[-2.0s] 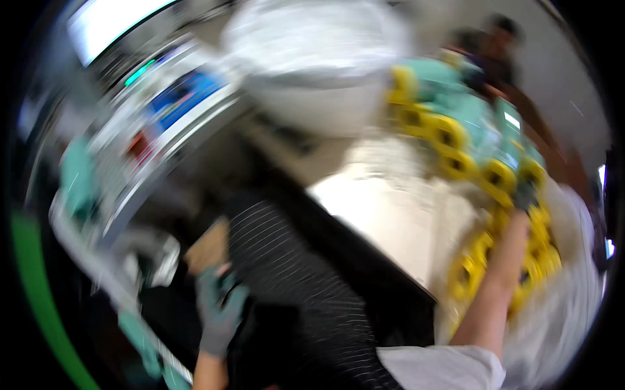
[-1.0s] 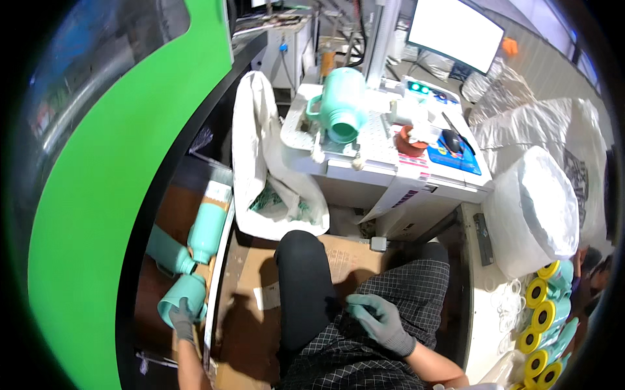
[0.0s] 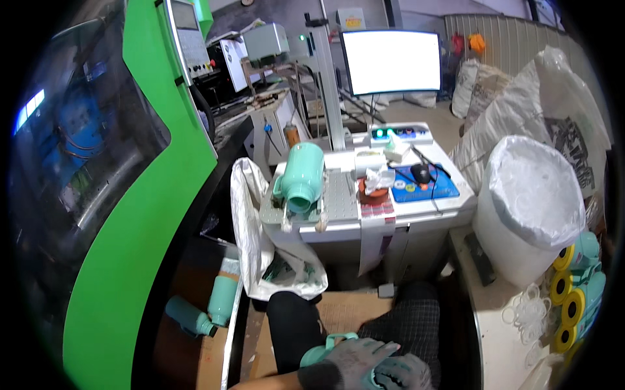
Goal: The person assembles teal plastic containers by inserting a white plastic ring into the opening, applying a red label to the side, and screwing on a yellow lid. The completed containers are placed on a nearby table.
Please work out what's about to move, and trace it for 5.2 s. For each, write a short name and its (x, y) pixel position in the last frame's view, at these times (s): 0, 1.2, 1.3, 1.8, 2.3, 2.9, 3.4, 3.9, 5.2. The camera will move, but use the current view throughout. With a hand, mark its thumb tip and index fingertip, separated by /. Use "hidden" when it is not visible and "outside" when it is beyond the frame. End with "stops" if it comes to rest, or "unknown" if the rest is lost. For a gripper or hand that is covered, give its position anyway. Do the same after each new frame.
teal plastic container: (334, 359) (361, 347) (359, 340) (393, 345) (366, 337) (357, 342) (355, 352) (382, 365) (431, 311)
left hand: (378, 385)/(394, 346) (349, 380)/(356, 341) (342, 373)/(358, 335) (366, 369)/(379, 322) (345, 373)/(353, 359) (346, 353)/(357, 340) (354, 349)/(356, 340) (376, 365)/(380, 339) (398, 288)/(399, 286)
right hand: (381, 377)/(382, 370) (417, 317)/(420, 312) (473, 316)/(475, 313) (423, 332)/(416, 315) (360, 375)/(364, 357) (344, 378)/(359, 370) (344, 378)/(356, 369) outside/(438, 354) (418, 366)/(458, 338)

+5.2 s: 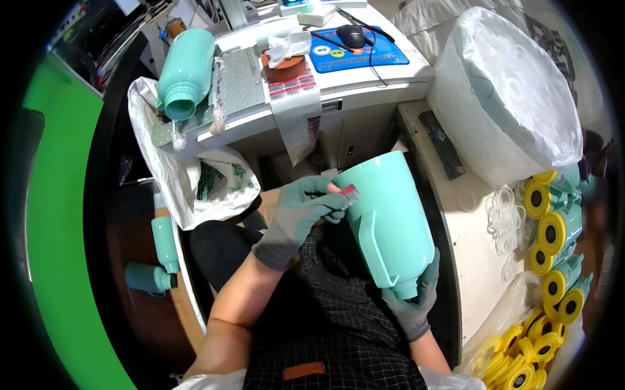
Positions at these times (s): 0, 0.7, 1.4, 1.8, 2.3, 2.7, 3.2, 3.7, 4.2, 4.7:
teal plastic container: (389, 222) (397, 204) (165, 80) (193, 61) (187, 71) stops
teal plastic container: (186, 71) (186, 71) (234, 292) (243, 296) (284, 291) (310, 284) (287, 281) (301, 256) (317, 273) (314, 271)
red barcode label: (349, 194) (385, 163) hidden hidden hidden hidden hidden hidden hidden hidden
yellow screw lid: hidden hidden hidden hidden hidden hidden (518, 278) (393, 256) (382, 265) (391, 268)
left hand: (337, 197)/(338, 192) (213, 141)/(180, 120) (267, 295)/(230, 250) (271, 299)/(242, 261) (251, 283)/(235, 240) (287, 262)/(284, 215) (247, 252)/(244, 216) (221, 250)/(233, 243) (255, 261)/(268, 262) (234, 262)/(249, 262)
right hand: (384, 286)/(429, 260) (408, 273)/(460, 233) (209, 125)/(179, 91) (202, 105)/(187, 90) (406, 226)/(428, 204) (492, 338)/(494, 329) (509, 292)/(531, 283) (375, 275)/(396, 253) (372, 296)/(390, 260) (386, 299)/(398, 263)

